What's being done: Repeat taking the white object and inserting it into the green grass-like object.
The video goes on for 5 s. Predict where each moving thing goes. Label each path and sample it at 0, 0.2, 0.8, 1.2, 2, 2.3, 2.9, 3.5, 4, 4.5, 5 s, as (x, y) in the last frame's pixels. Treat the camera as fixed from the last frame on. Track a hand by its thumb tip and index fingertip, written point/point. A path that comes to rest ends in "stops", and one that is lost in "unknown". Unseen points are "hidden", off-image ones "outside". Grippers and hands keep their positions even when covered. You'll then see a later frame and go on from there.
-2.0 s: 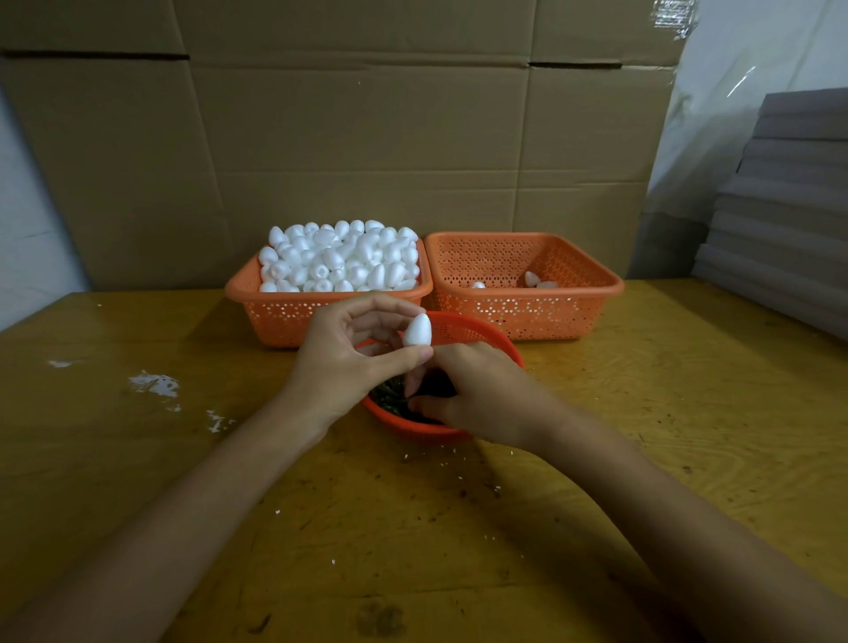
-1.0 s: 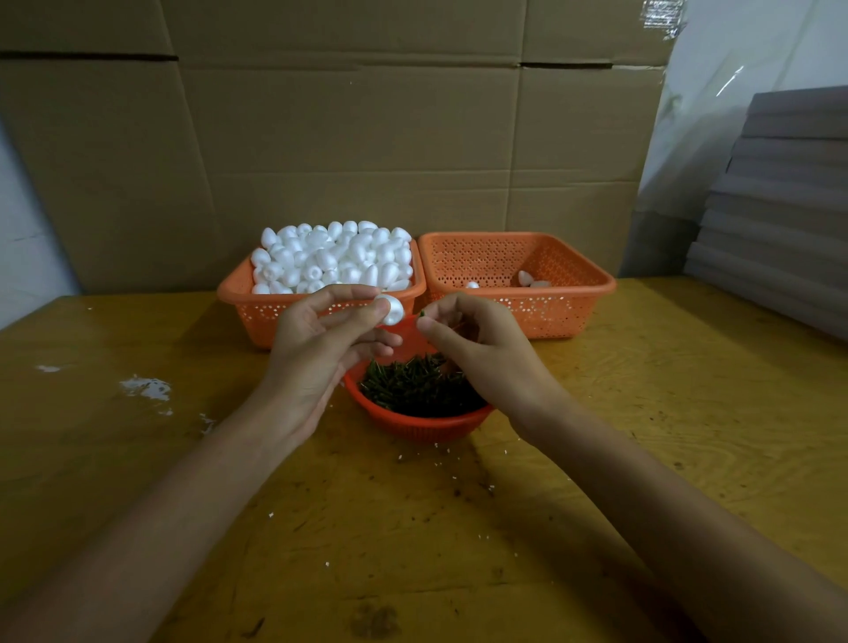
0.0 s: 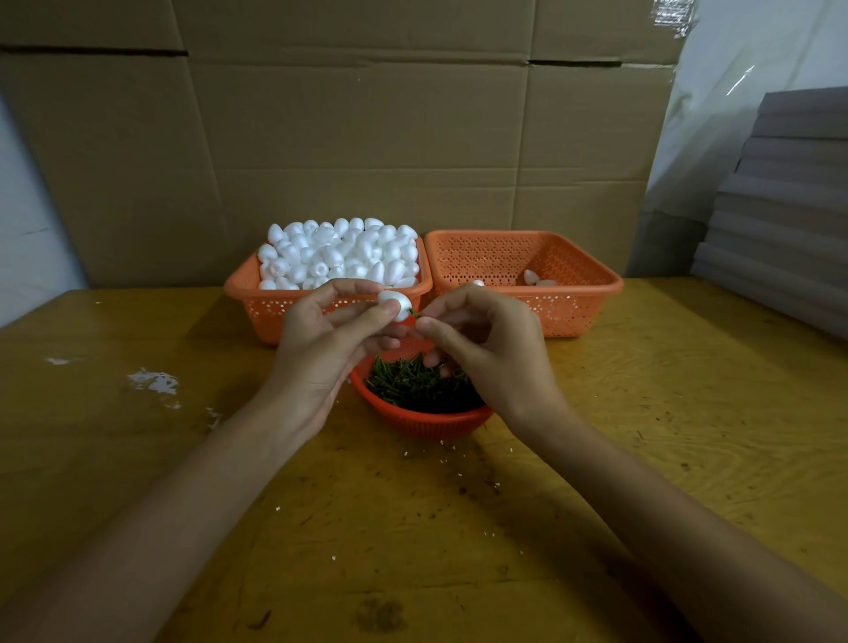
small green plastic stem: (413, 314) (415, 316) (433, 310) (433, 311) (430, 315) (427, 315) (423, 316) (416, 316) (417, 313) stops
left hand: (396, 306)/(386, 287) (397, 308)/(386, 284) (400, 331)/(384, 292) (400, 336)/(387, 302) (395, 337)/(398, 308) (397, 337)/(399, 306) (398, 324)/(387, 298) (390, 310)/(396, 285) (388, 305)/(398, 285) stops

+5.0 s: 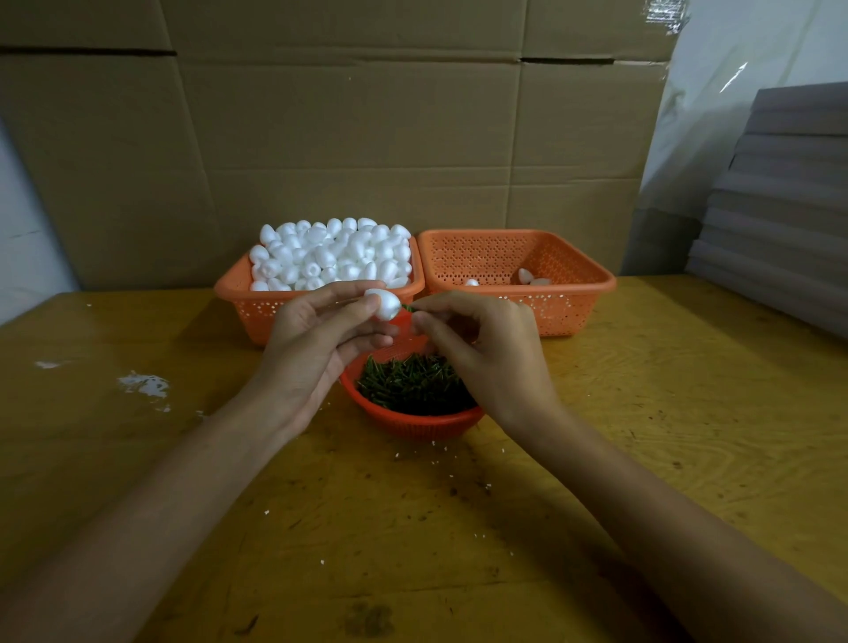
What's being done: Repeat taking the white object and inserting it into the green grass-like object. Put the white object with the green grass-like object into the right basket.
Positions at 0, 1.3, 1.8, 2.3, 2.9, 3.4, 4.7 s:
white foam egg: (383, 304) (391, 312) (387, 308) (389, 312) (395, 316) (401, 316) (337, 375)
left hand: (374, 300)/(384, 286) (386, 316)/(389, 301) (382, 303)/(387, 296) (388, 310)/(388, 298) (398, 320)/(400, 297) (401, 326)/(400, 297) (464, 412)/(449, 401)
right hand: (421, 314)/(416, 305) (423, 321)/(434, 317) (413, 328)/(426, 298) (410, 331)/(417, 320) (405, 336)/(415, 333) (412, 340)/(414, 339) (445, 385)/(444, 394)

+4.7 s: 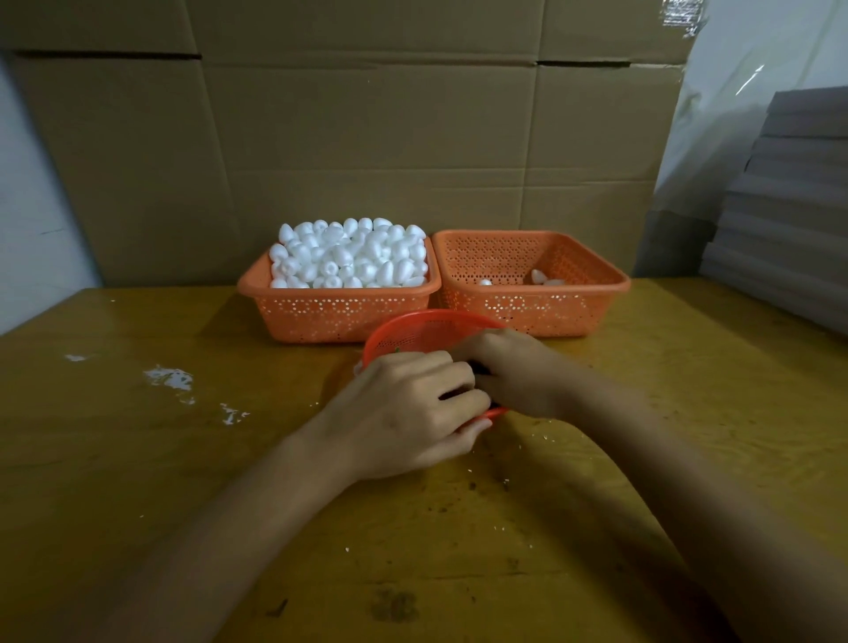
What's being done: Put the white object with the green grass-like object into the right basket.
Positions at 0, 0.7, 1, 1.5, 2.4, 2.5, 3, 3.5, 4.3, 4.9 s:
white foam egg: hidden hidden hidden (322, 243) (441, 310) (438, 309) (439, 314) (440, 327) (445, 333) (443, 326)
left hand: (484, 408)/(468, 397) (398, 282)/(376, 316) (408, 273)/(394, 303) (357, 235)/(337, 250) (440, 313)/(433, 293) (439, 313)/(432, 292) (442, 324)/(437, 301) (450, 342)/(447, 314) (458, 344)/(454, 317) (451, 345)/(450, 305)
right hand: (463, 382)/(463, 390) (441, 383)/(441, 377) (441, 357)/(444, 357) (439, 335)/(453, 327) (439, 335)/(451, 316) (438, 335)/(450, 315) (439, 336)/(451, 312) (446, 336)/(453, 310) stops

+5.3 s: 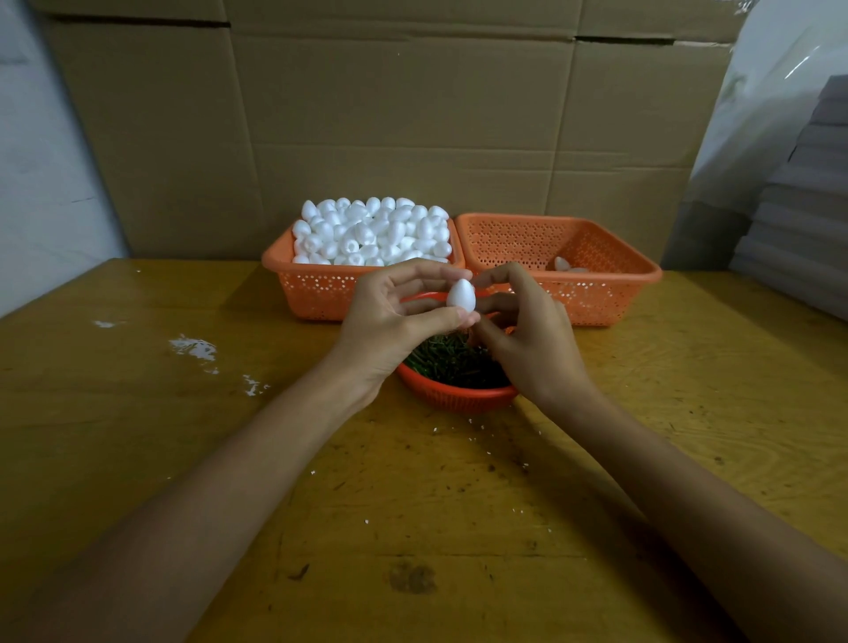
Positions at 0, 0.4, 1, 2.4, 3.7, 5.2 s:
white foam egg: (461, 297) (443, 276) (432, 272) (442, 289) (599, 269) (599, 269)
small green plastic stem: hidden (464, 303) (459, 284) (458, 307) hidden hidden
left hand: (472, 320)/(466, 283) (446, 297)/(443, 266) (435, 287)/(426, 260) (446, 302)/(428, 269) (452, 316)/(452, 304) (376, 241)/(365, 240)
right hand: (470, 315)/(480, 287) (468, 310)/(468, 295) (477, 299)/(462, 277) (461, 319)/(482, 308) (600, 261)/(619, 243) (446, 359)/(442, 360)

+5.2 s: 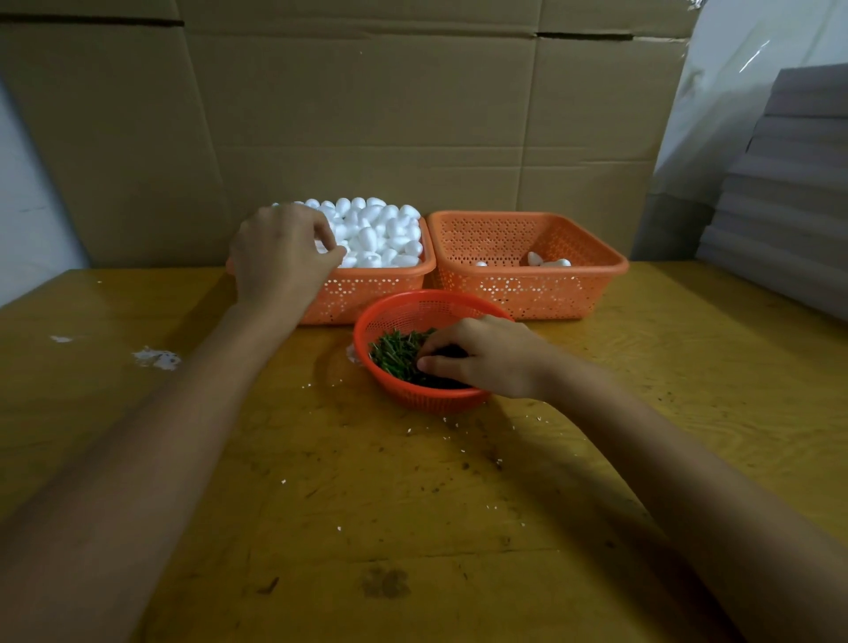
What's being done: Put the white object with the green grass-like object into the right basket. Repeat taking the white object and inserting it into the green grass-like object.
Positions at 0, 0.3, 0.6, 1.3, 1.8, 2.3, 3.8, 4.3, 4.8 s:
white foam egg: (322, 244) (345, 231) (388, 301) (418, 294) (411, 293) (405, 291) (403, 302) (409, 309) (415, 319)
left hand: (344, 242)/(333, 242) (361, 237)/(340, 231) (410, 320)/(399, 294) (426, 306)/(414, 276) (418, 304)/(413, 273) (398, 283)/(405, 270) (408, 314)/(396, 269) (422, 325)/(408, 285) (428, 329)/(419, 314)

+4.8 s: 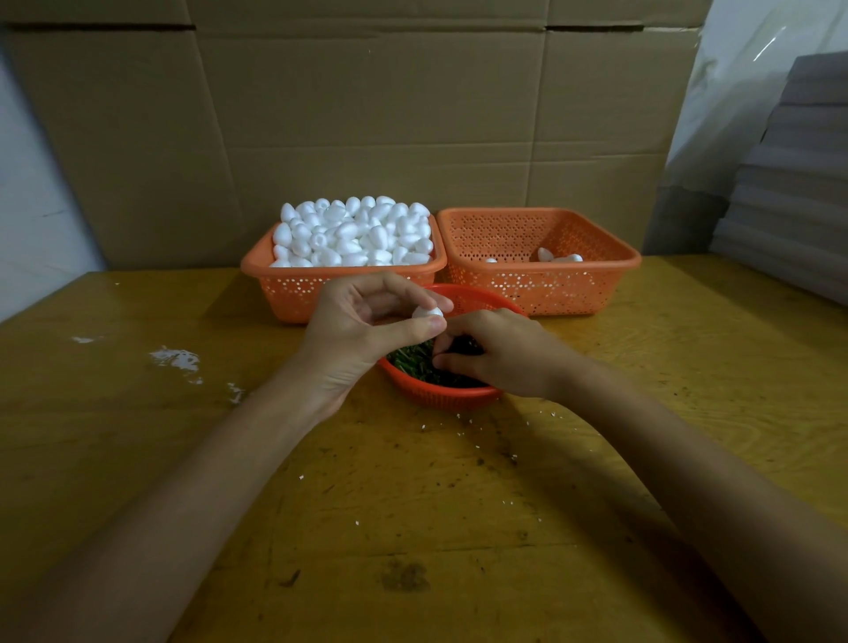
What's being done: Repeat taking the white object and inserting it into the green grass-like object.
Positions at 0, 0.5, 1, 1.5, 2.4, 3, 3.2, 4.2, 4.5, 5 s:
white foam egg: (428, 316) (428, 326) (411, 307) (397, 286) (400, 289) (400, 290) (400, 290) (404, 293) stops
small green plastic stem: hidden hidden hidden (427, 293) (419, 309) stops
left hand: (441, 326)/(433, 310) (437, 308)/(429, 305) (402, 284)/(413, 281) (399, 284)/(398, 265) (393, 281)/(393, 268) (393, 284)/(393, 272) (393, 280)/(393, 272) (398, 289)/(400, 273) (403, 292)/(403, 274) (408, 297)/(405, 273)
right hand: (438, 359)/(436, 357) (437, 358)/(433, 353) (434, 315)/(431, 311) (439, 305)/(422, 275) (426, 325)/(440, 310) (433, 317)/(435, 295) (433, 317)/(437, 292) (431, 317)/(430, 308) (427, 318)/(443, 301) (432, 315)/(456, 299)

